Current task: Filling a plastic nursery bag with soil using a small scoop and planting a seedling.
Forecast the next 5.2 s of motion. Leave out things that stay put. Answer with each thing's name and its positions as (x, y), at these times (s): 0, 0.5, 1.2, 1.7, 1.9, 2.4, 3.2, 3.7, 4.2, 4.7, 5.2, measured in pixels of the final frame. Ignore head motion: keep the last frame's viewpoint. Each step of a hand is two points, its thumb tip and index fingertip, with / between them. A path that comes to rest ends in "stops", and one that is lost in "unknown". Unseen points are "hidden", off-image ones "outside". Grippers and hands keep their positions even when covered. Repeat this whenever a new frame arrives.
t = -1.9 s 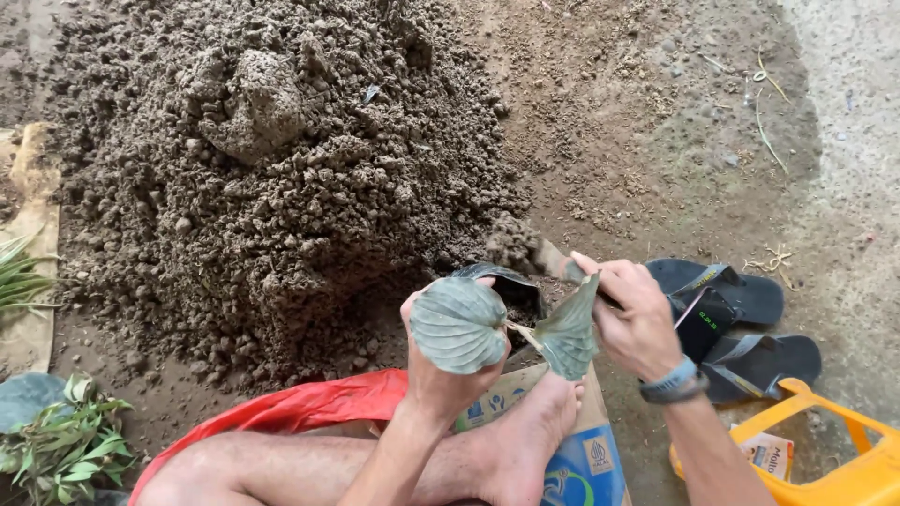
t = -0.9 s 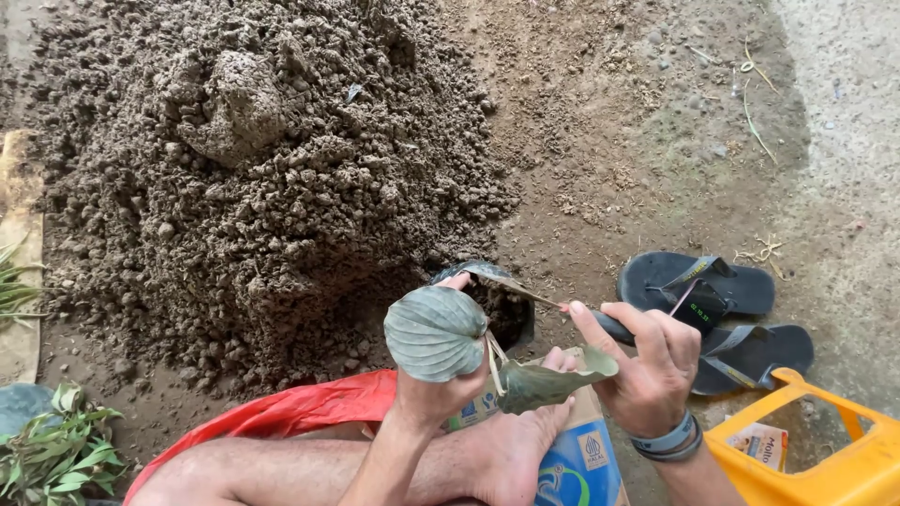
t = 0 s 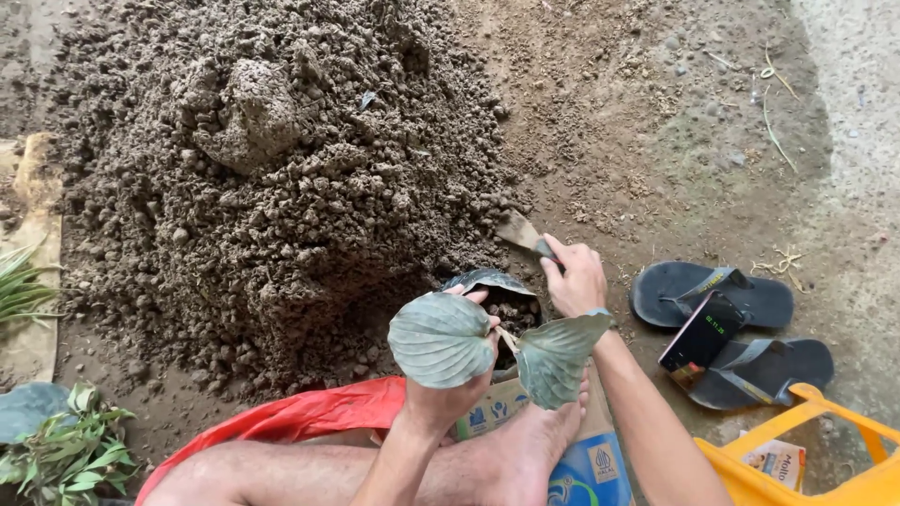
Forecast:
small metal scoop with dark handle: (534, 242) (536, 247) (559, 317) (567, 324) (575, 314) (579, 247) (555, 257) (572, 310) (574, 330) (575, 339) (582, 273)
seedling with two broad ribbed leaves: (502, 337) (501, 340) (503, 349) (502, 354) (502, 353) (502, 346) (502, 345) (501, 349) (501, 348) (498, 354) (503, 356)
left hand: (499, 335)/(495, 314) (499, 334)/(491, 309) (497, 343)/(460, 297) (497, 344)/(459, 297) (497, 344)/(461, 299) (508, 334)/(509, 318) (502, 343)/(490, 298) (512, 348)/(474, 292) (512, 347)/(493, 303) (512, 343)/(487, 299) (517, 343)/(502, 312)
right hand: (544, 258)/(545, 237) (544, 267)/(548, 239) (587, 337)/(581, 307) (577, 353)/(592, 325) (601, 331)/(606, 312) (589, 264)/(591, 242) (569, 280)/(567, 249) (592, 335)/(593, 301) (616, 364)/(602, 330) (610, 358)/(595, 346) (599, 300)/(603, 270)

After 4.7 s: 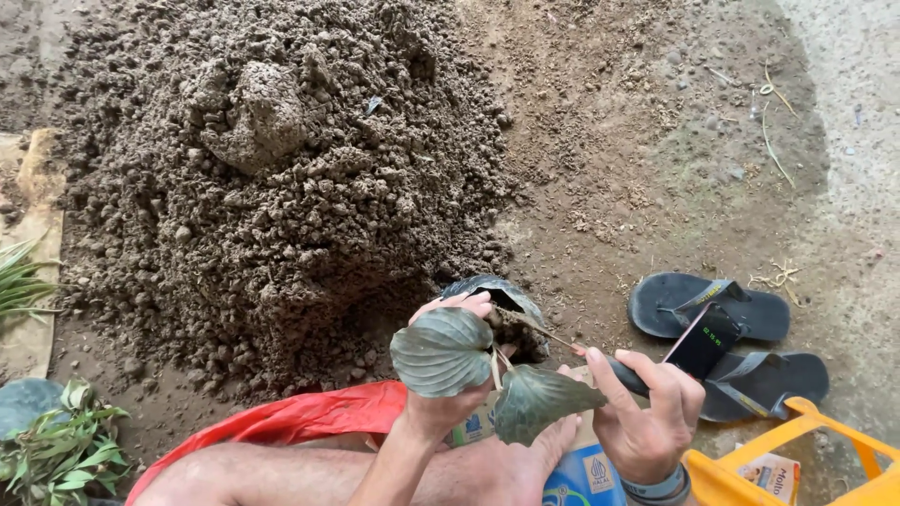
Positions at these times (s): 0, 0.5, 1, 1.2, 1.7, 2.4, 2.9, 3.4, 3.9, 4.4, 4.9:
small metal scoop with dark handle: (574, 347) (582, 282) (542, 272) (520, 263) (549, 277) (614, 351) (574, 373) (579, 378) (580, 379) (612, 371) (604, 386)
seedling with two broad ribbed leaves: (496, 360) (501, 363) (500, 351) (497, 357) (495, 356) (490, 325) (499, 318) (500, 321) (500, 326) (506, 330) (511, 335)
left hand: (511, 349)/(487, 305) (516, 350)/(502, 318) (508, 344)/(502, 321) (507, 346)/(502, 323) (514, 351)/(510, 324) (499, 334)/(497, 313) (499, 331)/(497, 322) (491, 329)/(498, 320) (495, 335)/(488, 333) (477, 362)/(482, 337) (487, 379)/(480, 349)
right hand: (608, 367)/(593, 354) (598, 309)/(603, 279) (557, 289)/(553, 265) (534, 281)/(529, 259) (561, 296)/(559, 272) (644, 380)/(632, 335) (595, 395)/(586, 368) (606, 395)/(591, 369) (586, 400)/(583, 377) (641, 398)/(627, 358) (618, 407)/(606, 370)

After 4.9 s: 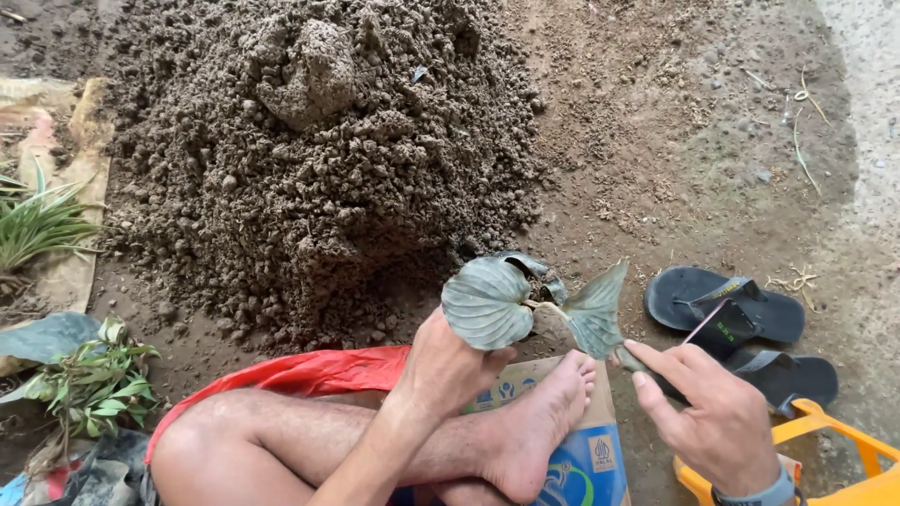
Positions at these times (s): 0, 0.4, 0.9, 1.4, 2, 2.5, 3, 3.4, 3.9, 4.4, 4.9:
small metal scoop with dark handle: (623, 357) (615, 358) (623, 364) (619, 364) (626, 344) (626, 350) (625, 324) (630, 324) (632, 328) (619, 307) (548, 240)
left hand: (509, 344)/(505, 315) (500, 325)/(502, 299) (509, 328)/(509, 304) (505, 344)/(506, 311) (507, 280)/(513, 276) (515, 301)/(509, 266) (520, 306)/(507, 249) (517, 310)/(496, 251) (521, 306)/(495, 255) (526, 306)/(520, 281) (535, 316)/(517, 279)
right hand: (634, 377)/(626, 342) (631, 379)/(627, 342) (645, 386)/(643, 349) (629, 379)/(626, 344) (641, 356)/(638, 327) (647, 364)/(640, 332) (644, 338)/(638, 310) (641, 334)/(635, 308) (628, 335)/(632, 310) (626, 321)/(633, 293) (561, 255)/(560, 237)

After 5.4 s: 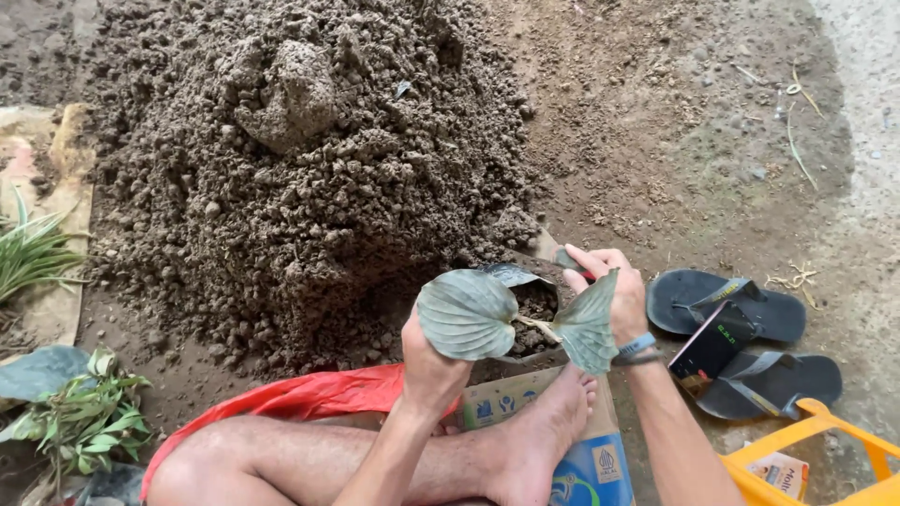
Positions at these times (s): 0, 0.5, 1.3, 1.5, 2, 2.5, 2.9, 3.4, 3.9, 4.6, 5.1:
small metal scoop with dark handle: (558, 254) (587, 309) (584, 326) (592, 336) (591, 335) (593, 338) (615, 364) (619, 379) (626, 384) (623, 385) (611, 394)
seedling with two broad ribbed leaves: (526, 320) (519, 330) (517, 335) (514, 336) (512, 340) (515, 329) (524, 315) (520, 314) (521, 317) (516, 322) (514, 321)
left hand: (515, 332)/(499, 292) (503, 317)/(492, 275) (505, 321)/(499, 278) (498, 315)/(494, 271) (499, 338)/(502, 305) (510, 333)/(506, 301) (506, 323)/(505, 305) (505, 318)/(505, 306) (512, 324)/(509, 301) (489, 340)/(490, 315) (492, 337)/(495, 312)
right hand: (568, 273)/(570, 250) (611, 332)/(607, 300) (614, 350)/(613, 332) (618, 366)/(622, 344) (619, 363)/(619, 346) (611, 368)/(619, 345) (613, 373)/(622, 352) (624, 395)/(634, 369) (625, 389)/(633, 367) (615, 387)/(629, 365) (607, 398)/(617, 381)

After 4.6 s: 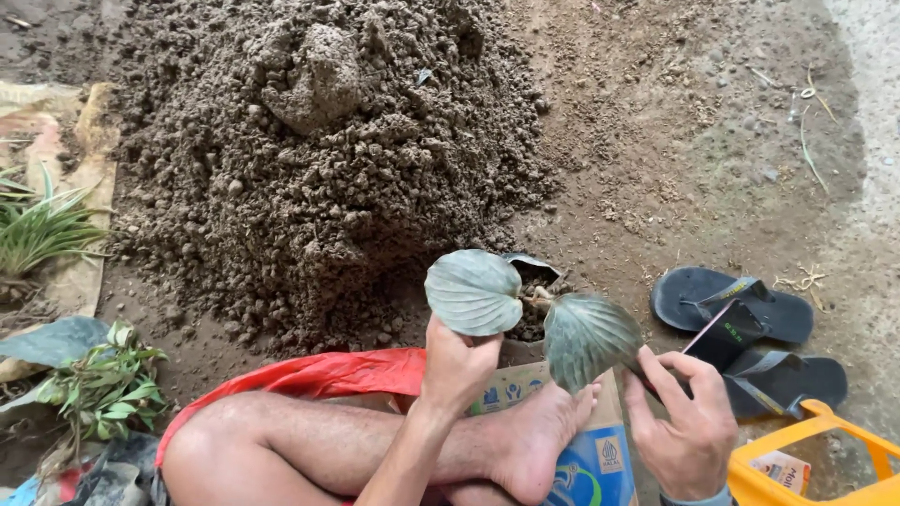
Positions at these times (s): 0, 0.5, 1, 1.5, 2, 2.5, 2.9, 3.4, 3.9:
small metal scoop with dark handle: (636, 367) (623, 376) (629, 356) (623, 361) (598, 238) (542, 198) (572, 243) (600, 293) (605, 304)
left hand: (507, 318)/(509, 293) (510, 315)/(514, 291) (507, 307)/(497, 272) (515, 305)/(505, 270) (522, 312)/(518, 274) (530, 315)/(531, 277) (530, 315)/(529, 275) (529, 308)/(527, 266) (523, 310)/(524, 267)
right hand: (628, 370)/(643, 347) (620, 380)/(631, 363) (625, 356)/(637, 340) (620, 357)/(628, 343) (612, 256)/(617, 237) (550, 213)/(552, 197) (583, 263)/(587, 239) (634, 331)/(629, 294) (640, 335)/(638, 318)

